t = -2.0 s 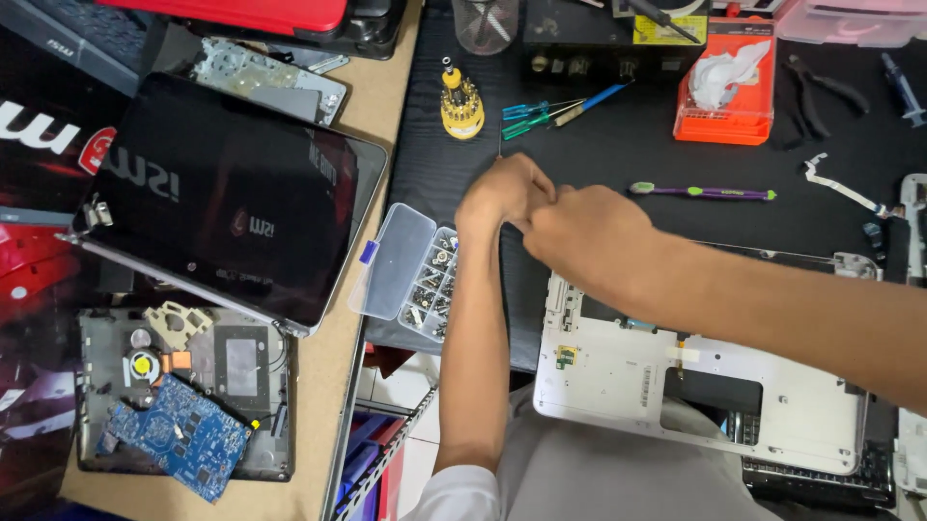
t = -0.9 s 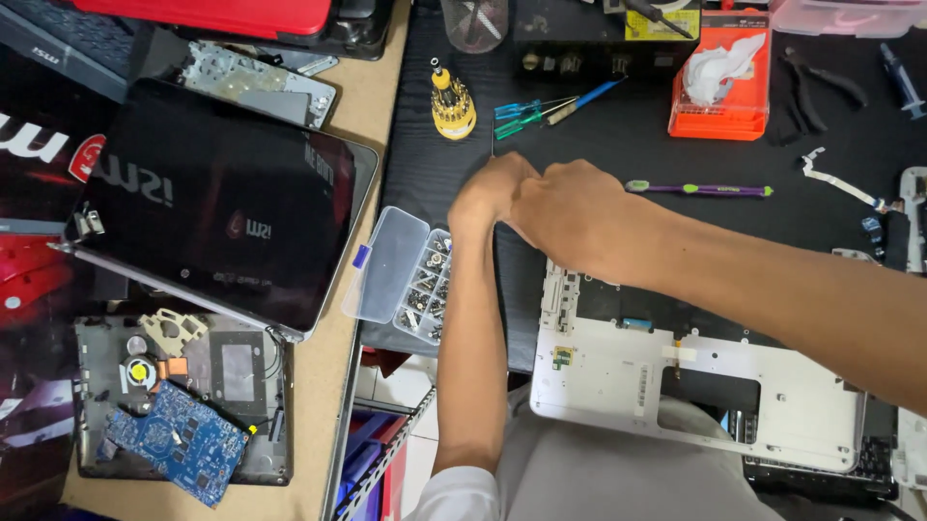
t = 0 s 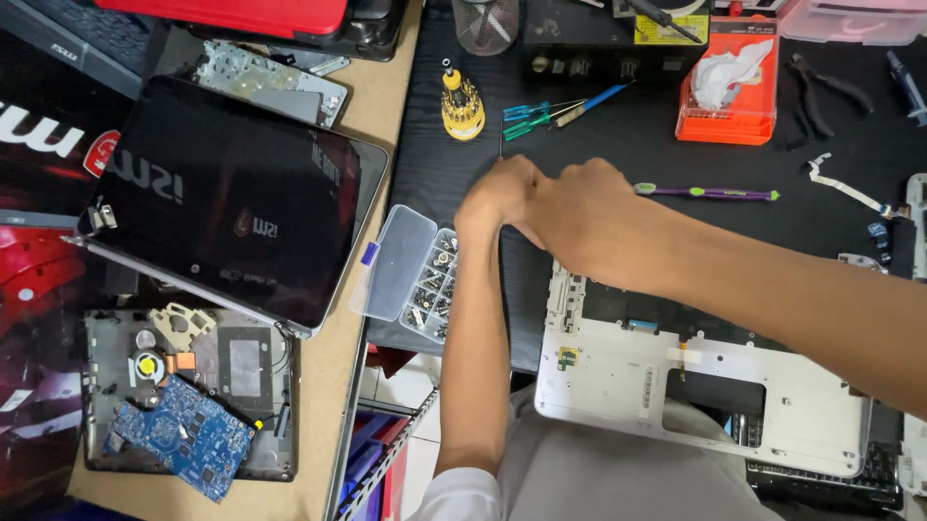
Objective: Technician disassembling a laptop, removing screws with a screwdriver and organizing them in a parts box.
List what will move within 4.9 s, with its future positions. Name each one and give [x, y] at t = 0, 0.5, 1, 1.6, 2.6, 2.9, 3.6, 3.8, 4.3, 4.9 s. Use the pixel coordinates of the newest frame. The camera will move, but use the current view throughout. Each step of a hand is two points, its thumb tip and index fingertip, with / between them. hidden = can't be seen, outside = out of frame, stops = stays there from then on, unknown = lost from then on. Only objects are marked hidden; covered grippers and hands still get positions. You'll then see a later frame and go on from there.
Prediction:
orange and black screwdriver: hidden [699, 236] [722, 254] [726, 274] [681, 253] [664, 238] [661, 242] [652, 244] [624, 238] [596, 225]
left hand: [545, 216]/[533, 197] [584, 235]/[575, 237] [582, 229]/[574, 238] [574, 228]/[573, 222] [555, 215]/[577, 223] [559, 216]/[576, 224] [582, 221]/[587, 228] [584, 221]/[586, 228] [567, 230]/[567, 225] [568, 229]/[573, 217]
right hand: [561, 211]/[564, 228] [720, 245]/[713, 230] [740, 264]/[728, 254] [747, 290]/[734, 271] [684, 268]/[684, 249] [672, 246]/[665, 234] [660, 252]/[662, 242] [648, 253]/[649, 241] [616, 245]/[614, 238] [585, 219]/[612, 229]

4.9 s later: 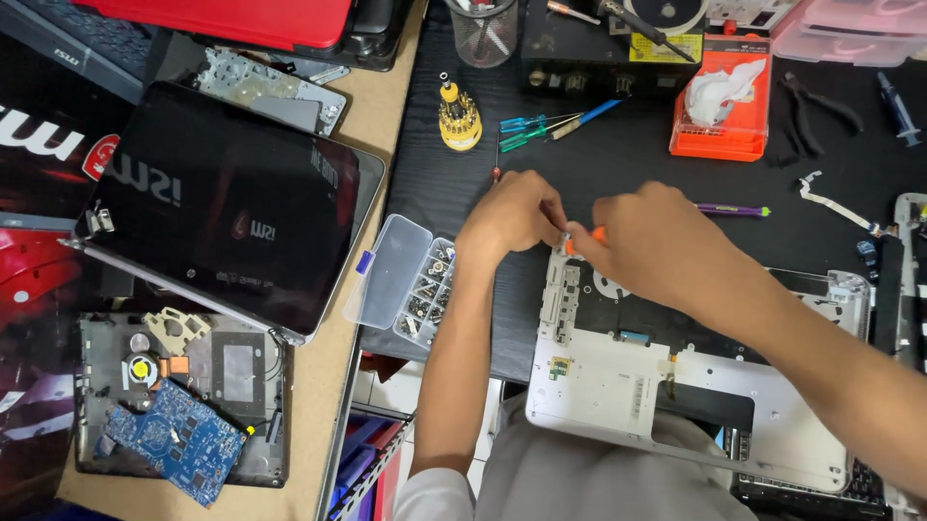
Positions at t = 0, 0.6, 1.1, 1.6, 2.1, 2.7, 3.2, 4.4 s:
orange and black screwdriver: [588, 239] hidden hidden hidden hidden hidden [628, 250] [644, 272]
left hand: [562, 241]/[566, 230] [533, 253]/[542, 217] [536, 253]/[543, 209] [544, 264]/[551, 220] [546, 252]/[559, 224] [561, 240]/[565, 228] [565, 240]/[567, 241] [562, 235]/[568, 222]
right hand: [578, 233]/[605, 242] [560, 233]/[574, 243] [577, 237]/[584, 252] [569, 242]/[575, 254] [569, 238]/[564, 246] [594, 253]/[599, 264] [627, 262]/[614, 240] [660, 277]/[643, 270]

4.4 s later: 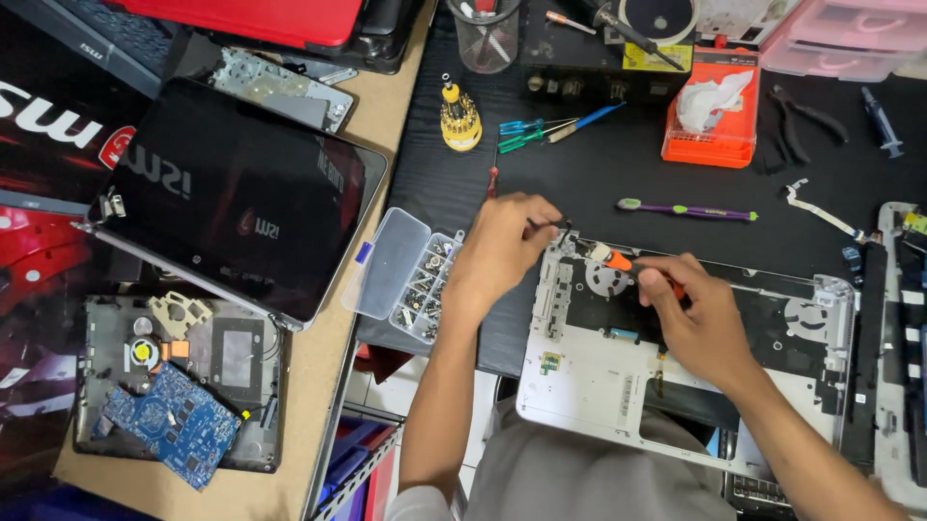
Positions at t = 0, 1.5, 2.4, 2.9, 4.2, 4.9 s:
orange and black screwdriver: [632, 268] [559, 355] [562, 356] [598, 339] [827, 398] [827, 397]
clear plastic screw organizer box: [408, 276] [408, 276] [408, 276] [424, 286] [690, 339] [687, 341]
left hand: [553, 231]/[560, 219] [420, 338]/[414, 334] [413, 336]/[408, 327] [380, 314]/[390, 307] [645, 311]/[649, 317] [620, 317]/[655, 317]
right hand: [646, 272]/[630, 266] [568, 351]/[542, 362] [572, 351]/[547, 351] [603, 357]/[584, 360] [765, 391]/[772, 435] [895, 412]/[786, 363]

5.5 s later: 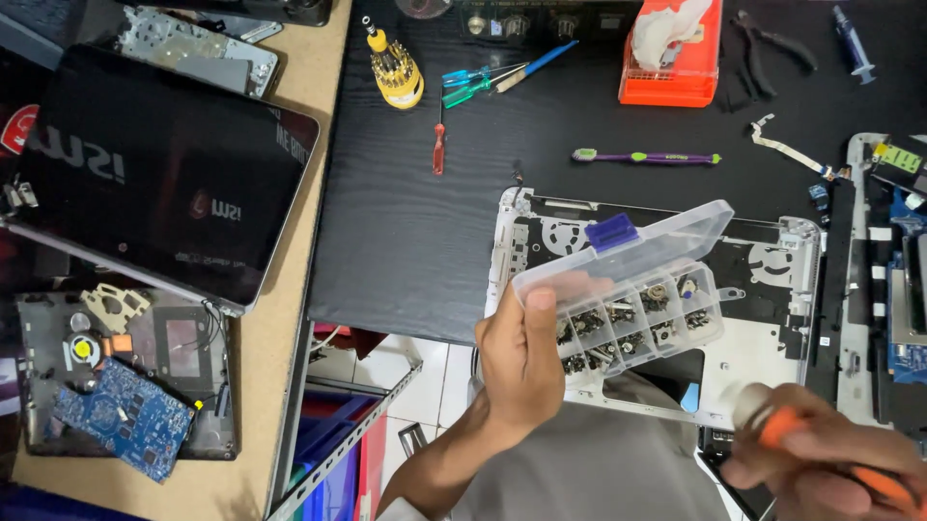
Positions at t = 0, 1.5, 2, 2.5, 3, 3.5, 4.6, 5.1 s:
orange and black screwdriver: [811, 450] [709, 391] [649, 289] [511, 241] [492, 232] [481, 234] [481, 250] [478, 236]
clear plastic screw organizer box: [623, 297] [611, 310] [532, 279] [414, 240] [420, 230] stops
tiny screw: hidden hidden hidden hidden [441, 259] [409, 254] [417, 258] [420, 255]
left hand: [539, 295]/[581, 276] [526, 327]/[548, 327] [443, 288]/[487, 276] [343, 261]/[368, 252] [368, 252]/[327, 235] [411, 258]/[409, 242] [402, 258]/[407, 260] [399, 254]/[402, 256]
right hand: [865, 490]/[797, 443] [700, 400]/[667, 371] [661, 276]/[609, 295] [526, 208]/[488, 242] [506, 198]/[513, 254] [496, 200]/[473, 230] [427, 277]/[442, 245] [433, 254]/[446, 238]

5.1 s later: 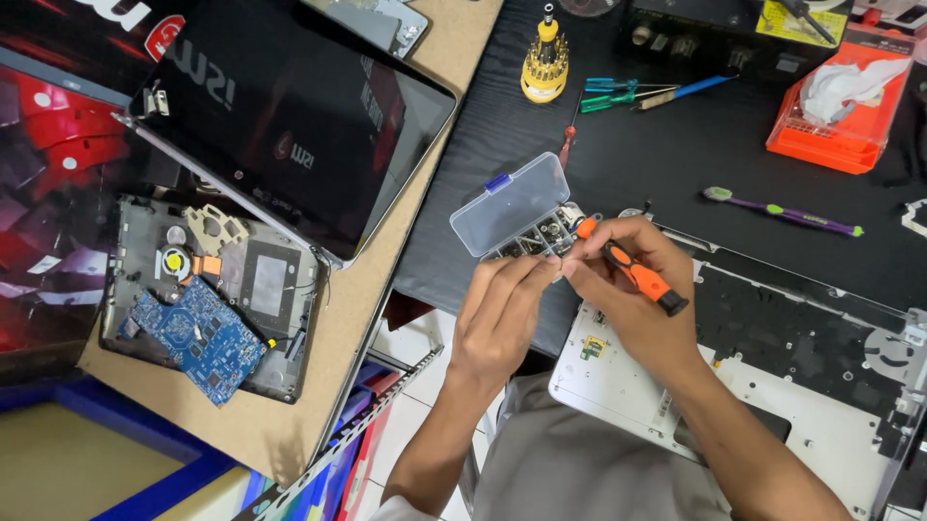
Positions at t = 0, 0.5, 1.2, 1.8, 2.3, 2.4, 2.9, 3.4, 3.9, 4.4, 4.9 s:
orange and black screwdriver: [620, 258] [611, 252] [701, 304] [795, 379] [881, 460] [891, 476] [882, 520] outside [863, 501] [832, 473] [814, 453]
tiny screw: [561, 263] [591, 285] [637, 319] [773, 416] [786, 460] [788, 457] [784, 452] [786, 463] [777, 456] [788, 464] hidden
left hand: [551, 259]/[552, 262] [541, 270]/[545, 267] [626, 337]/[628, 315] [777, 416]/[789, 414] [776, 456]/[780, 450] [772, 453]/[780, 449] [770, 448]/[776, 448] [775, 462]/[782, 459] [768, 453]/[772, 454] [779, 469]/[775, 460] [796, 478]/[778, 468]
right hand: [564, 264]/[583, 251] [559, 268]/[575, 249] [683, 330]/[696, 302] [750, 406]/[778, 383] [860, 457]/[833, 422] [903, 477]/[851, 441] outside/[845, 494] outside/[851, 493] [895, 509]/[839, 480] [857, 471]/[803, 458] [831, 448]/[777, 441]

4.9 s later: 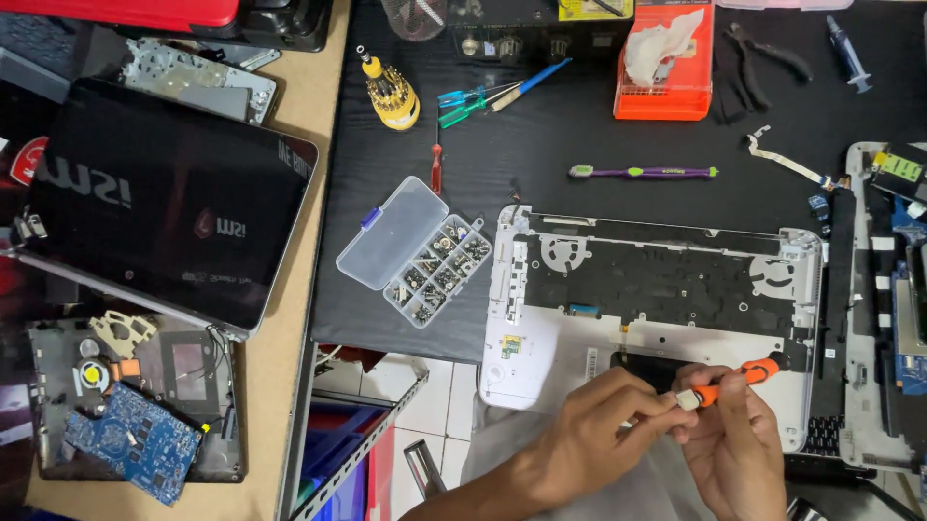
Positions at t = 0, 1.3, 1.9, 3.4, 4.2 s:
orange and black screwdriver: [724, 385] [605, 211] [557, 207] [549, 216] [509, 205]
left hand: [684, 418]/[666, 413] [484, 213]/[489, 205] [503, 213]/[498, 218] [492, 198]/[493, 202] [504, 215]/[503, 184]
right hand: [736, 377]/[692, 383] [586, 205]/[570, 216] [526, 208]/[523, 211] [512, 217]/[517, 217] [500, 226]/[497, 185]

